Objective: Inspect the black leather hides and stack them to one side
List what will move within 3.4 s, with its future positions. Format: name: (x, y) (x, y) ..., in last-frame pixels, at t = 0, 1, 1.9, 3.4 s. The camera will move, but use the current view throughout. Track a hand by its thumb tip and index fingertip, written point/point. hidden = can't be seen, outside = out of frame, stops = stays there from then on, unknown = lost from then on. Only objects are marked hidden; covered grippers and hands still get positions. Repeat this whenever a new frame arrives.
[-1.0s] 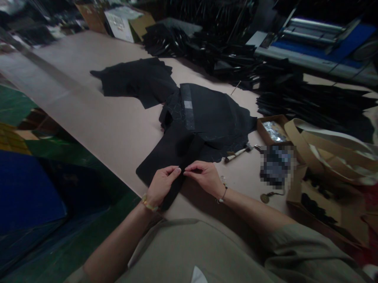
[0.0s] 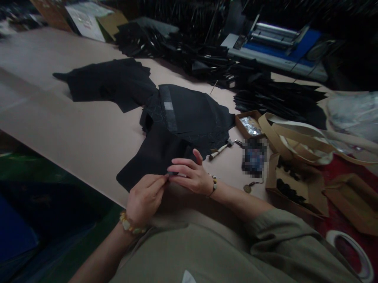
left hand: (165, 182)/(171, 178) (160, 188)/(168, 183) (162, 188)/(168, 185) (161, 184)/(166, 183)
right hand: (174, 177)/(169, 179) (177, 182)/(171, 183) (176, 186)/(171, 188) (175, 184)/(172, 184)

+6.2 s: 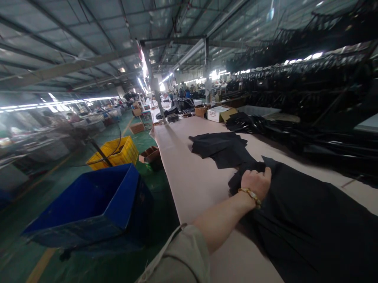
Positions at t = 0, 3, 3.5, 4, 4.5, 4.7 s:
black leather panel: (301, 200) (245, 226) (243, 229) (237, 237) (240, 240) (240, 239)
left hand: (267, 178)/(269, 168) (269, 279)/(269, 272) (263, 273)/(264, 268) (259, 268)/(260, 270) (257, 266)/(254, 263) (257, 265)/(256, 266)

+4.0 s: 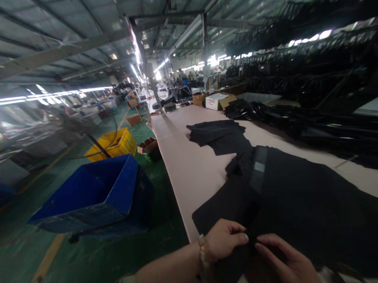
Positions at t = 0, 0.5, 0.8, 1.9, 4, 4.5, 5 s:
black leather panel: (230, 211) (230, 213) (231, 212) (230, 213) (215, 136) stops
black leather panel: (298, 193) (298, 193) (298, 193) (298, 193) (301, 188) (227, 133) (181, 160)
left hand: (250, 237)/(251, 238) (248, 235)/(246, 233) (248, 234)/(247, 236) (250, 249)/(255, 248) (265, 171)/(266, 162) (216, 131)/(218, 127) (176, 152)/(176, 153)
right hand: (255, 244)/(255, 241) (253, 243)/(255, 244) (252, 245)/(252, 244) (258, 247)/(262, 231) unknown

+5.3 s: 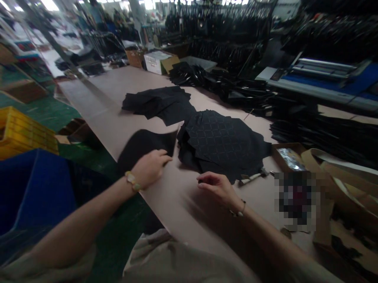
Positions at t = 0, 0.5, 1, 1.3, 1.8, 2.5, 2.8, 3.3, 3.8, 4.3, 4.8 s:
black leather panel: (148, 151) (180, 174) (179, 174) (179, 173) (179, 173) (181, 178) (181, 178) (181, 177) (183, 177) stops
left hand: (160, 162)/(170, 159) (197, 183)/(197, 179) (197, 184)/(198, 180) (196, 183)/(197, 179) (196, 183)/(196, 181) (194, 187)/(194, 167) (197, 185)/(198, 181) (196, 184)/(199, 184) (195, 184)/(199, 182) (197, 184)/(200, 181) (199, 187)/(200, 186)

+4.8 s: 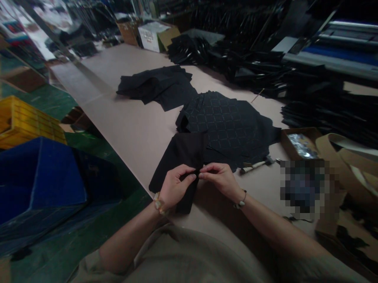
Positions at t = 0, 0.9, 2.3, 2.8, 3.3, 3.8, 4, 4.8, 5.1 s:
black leather panel: (180, 164) (181, 160) (177, 162) (176, 160) (178, 160) (181, 163) (182, 163) (178, 167) (175, 177)
left hand: (196, 174)/(198, 173) (190, 180)/(194, 178) (196, 186)/(196, 182) (197, 189)/(197, 181) (196, 189)/(191, 185) (193, 187)/(192, 187) (195, 190)/(193, 190) (187, 194)/(191, 190) (185, 208)/(187, 204)
right hand: (198, 174)/(200, 173) (204, 179)/(198, 183) (202, 183)/(201, 184) unknown

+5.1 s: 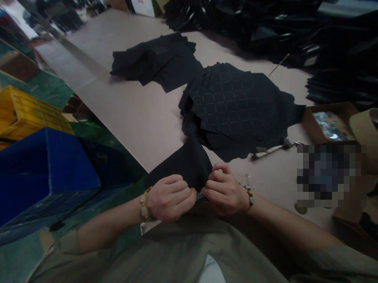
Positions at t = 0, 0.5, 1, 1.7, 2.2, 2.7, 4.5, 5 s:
black leather panel: (182, 167) (182, 158) (173, 139) (177, 146) (178, 144) (179, 147) (132, 23) (132, 23)
black leather panel: (237, 104) (237, 104) (237, 104) (237, 104) (237, 104) (237, 104) (230, 81) (157, 81)
left hand: (194, 198)/(196, 194) (186, 178)/(191, 174) (169, 174)/(174, 170) (177, 177)/(177, 176) (178, 171)/(178, 170) (178, 177)/(178, 176) (204, 66)/(200, 62) (152, 102)/(153, 92)
right hand: (207, 195)/(204, 196) (200, 177)/(197, 173) (182, 172)/(185, 174) (184, 174)/(185, 171) (184, 172)/(187, 171) (186, 175)/(186, 175) unknown

